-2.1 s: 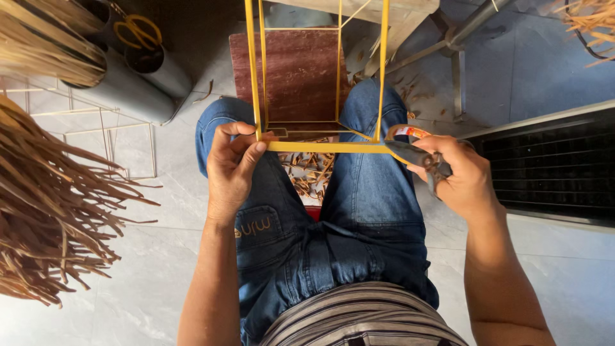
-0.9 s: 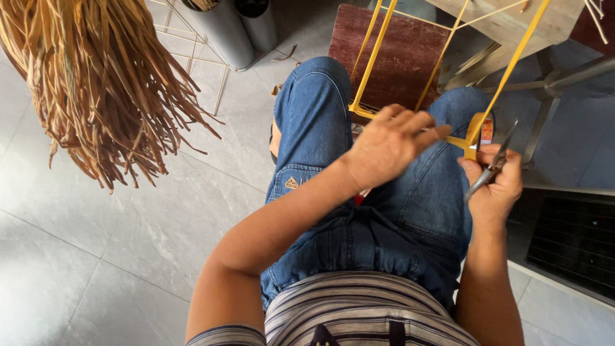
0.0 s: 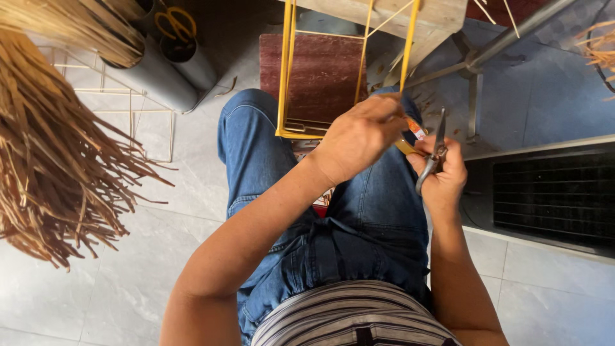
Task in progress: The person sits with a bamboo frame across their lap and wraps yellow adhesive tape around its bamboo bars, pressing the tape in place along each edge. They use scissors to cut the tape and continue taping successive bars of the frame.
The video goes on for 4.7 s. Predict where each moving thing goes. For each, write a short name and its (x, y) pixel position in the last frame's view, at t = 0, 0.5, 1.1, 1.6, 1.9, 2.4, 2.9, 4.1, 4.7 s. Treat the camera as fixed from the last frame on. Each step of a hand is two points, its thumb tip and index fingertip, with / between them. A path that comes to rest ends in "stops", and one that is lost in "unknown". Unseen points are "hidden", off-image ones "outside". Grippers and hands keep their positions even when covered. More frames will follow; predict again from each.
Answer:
bamboo frame with yellow-taped bars: (344, 63) (340, 62) (338, 60) (339, 58) (339, 58) (345, 57) (342, 52) (355, 55) (356, 53)
roll of yellow tape: (408, 135) (418, 140) (430, 147) (435, 149) (442, 148) (299, 33) (207, 90) (234, 75) (231, 73)
large metal scissors with grey handle: (435, 154) (459, 167) (405, 219) (403, 197) (406, 191) (410, 156) (367, 85) (443, 133) (438, 109)
left hand: (394, 138)/(399, 128) (413, 136)/(408, 131) (416, 130)/(409, 131) (414, 136)/(413, 133) (418, 137)/(423, 142) (304, 88)/(301, 76) (226, 121)/(221, 116) (250, 109)/(246, 99) (249, 105)/(245, 94)
right hand: (409, 155)/(429, 140) (420, 168)/(451, 146) (395, 228)/(382, 217) (389, 194)/(378, 188) (393, 185)/(380, 186) (392, 156)/(407, 142) (402, 107)/(392, 79) (419, 129)/(426, 115) (406, 108)/(415, 91)

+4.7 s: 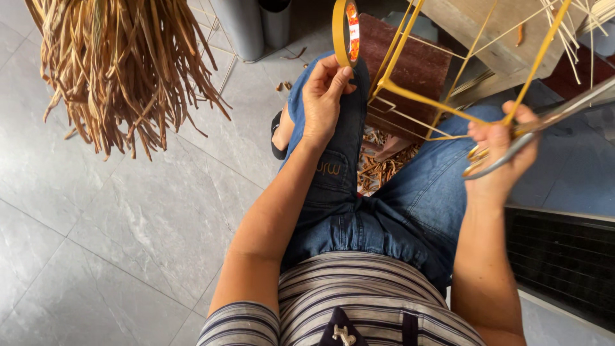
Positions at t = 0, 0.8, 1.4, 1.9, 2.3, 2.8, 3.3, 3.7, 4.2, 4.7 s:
bamboo frame with yellow-taped bars: (466, 58) (469, 80) (455, 83) (459, 81) (458, 81) (471, 61) (514, 43) (514, 43) (506, 47) (508, 55)
roll of yellow tape: (346, 33) (321, 39) hidden hidden hidden (409, 2) (474, 236) (445, 180) (448, 158) (466, 169)
large metal scissors with grey handle: (529, 133) (570, 144) (375, 236) (328, 256) (331, 266) (401, 233) (602, 216) (512, 213) (496, 191) (509, 200)
left hand: (348, 69)/(347, 57) (326, 61)/(329, 59) (417, 22)/(420, 18) (424, 21)/(428, 18) (423, 23)/(426, 19) (411, 55)/(413, 47) (417, 231)/(439, 224) (398, 140)/(402, 130) (402, 118)/(405, 113) (407, 127)/(404, 123)
right hand: (499, 122)/(510, 111) (605, 102)/(584, 117) (367, 215)/(368, 208) (342, 224)/(327, 223) (340, 235)/(325, 233) (390, 227)/(390, 207) (540, 244)/(531, 184) (463, 209)/(479, 184) (457, 186)/(478, 163) (478, 204)/(492, 171)

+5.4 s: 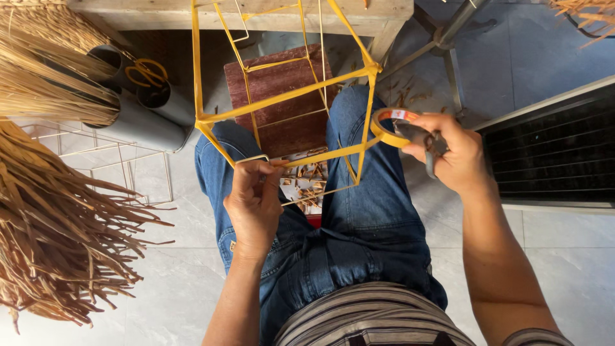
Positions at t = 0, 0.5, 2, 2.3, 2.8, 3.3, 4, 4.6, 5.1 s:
bamboo frame with yellow-taped bars: (286, 94) (285, 93) (278, 86) (278, 84) (279, 84) (280, 85) (282, 80) (287, 66) (285, 80)
roll of yellow tape: (396, 128) (375, 123) hidden (415, 147) (420, 146) (432, 143) (159, 155) (162, 204) (295, 261)
large metal scissors with grey handle: (427, 144) (406, 133) (418, 221) (399, 211) (394, 204) (387, 195) (393, 127) (431, 2) (442, 194)
left hand: (279, 170)/(268, 170) (335, 166)/(349, 133) (398, 138)/(393, 133) (393, 130)/(398, 129) (392, 132)/(396, 129) (407, 130)/(410, 126) (195, 200)/(183, 185) (171, 256)/(162, 239) (259, 296)/(264, 282)
right hand: (405, 150)/(420, 122) (382, 144)/(395, 124) (408, 243)/(395, 215) (387, 231)/(376, 208) (381, 207)/(366, 193) (374, 193)/(361, 193) (360, 135)/(369, 115) (383, 19)/outside (400, 245)/(388, 175)

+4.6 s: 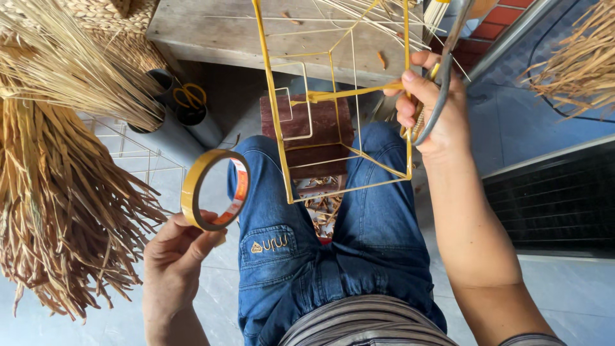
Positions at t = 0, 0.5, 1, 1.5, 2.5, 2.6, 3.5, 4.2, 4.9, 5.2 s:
bamboo frame with yellow-taped bars: (338, 94) (335, 104) (335, 104) (336, 109) (335, 108) (332, 107) (334, 105) (332, 103) (319, 107) (318, 107)
roll of yellow tape: (215, 189) (324, 247) (338, 227) (344, 217) (432, 164) (426, 162) (412, 163) (431, 170) (450, 172) (451, 172)
large metal scissors with grey handle: (444, 65) (452, 192) (414, 246) (415, 221) (472, 179) (461, 173) (455, 170) (466, 175) (440, 249) (420, 236)
left hand: (213, 236)/(209, 219) (288, 277)/(296, 262) (283, 216)/(279, 188) (297, 208)/(286, 179) (296, 201)/(299, 185) (294, 199)/(299, 182) (383, 199)/(390, 172) (417, 180)/(415, 165) (424, 178)/(428, 164) (423, 172)/(426, 163)
right hand: (409, 72)/(416, 56) (419, 230)/(409, 181) (378, 262)/(370, 222) (377, 238)/(374, 203) (439, 184)/(457, 159) (431, 178)/(447, 162) (423, 176)/(437, 154) (434, 181)/(454, 162) (431, 273)/(413, 239) (414, 257)/(399, 228)

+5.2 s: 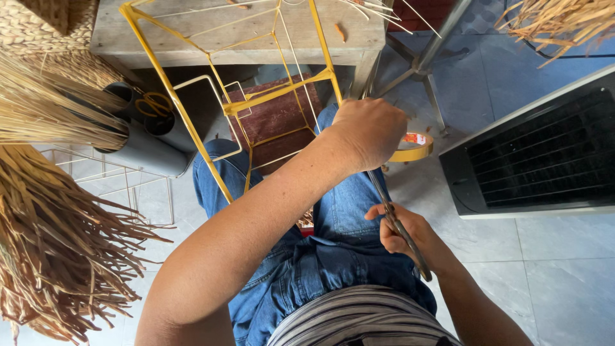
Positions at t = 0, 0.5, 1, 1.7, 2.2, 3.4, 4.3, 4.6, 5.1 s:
bamboo frame with yellow-taped bars: (252, 100) (254, 100) (264, 105) (276, 118) (273, 137) (286, 96) (268, 84) stops
roll of yellow tape: (410, 146) (437, 92) (157, 38) (210, 153) (244, 164) (234, 166) (265, 165) (282, 149) (259, 99)
large metal scissors with grey handle: (392, 216) (398, 198) (385, 172) (450, 118) (332, 47) (353, 148) (361, 121) (339, 109) (312, 76)
left hand: (381, 151)/(384, 140) (414, 118)/(421, 111) (195, 109)/(189, 98) (222, 175)/(223, 167) (253, 187)/(255, 183) (244, 184)/(246, 178) (254, 205)/(256, 192) (243, 166)/(245, 135) (220, 100)/(206, 81)
right hand: (384, 241)/(372, 210) (376, 205)/(375, 195) (356, 173)/(365, 156) (417, 127)/(419, 107) (325, 53)/(309, 57) (341, 150)/(335, 131) (336, 155)/(330, 107) (322, 147)/(304, 117) (284, 100)/(281, 76)

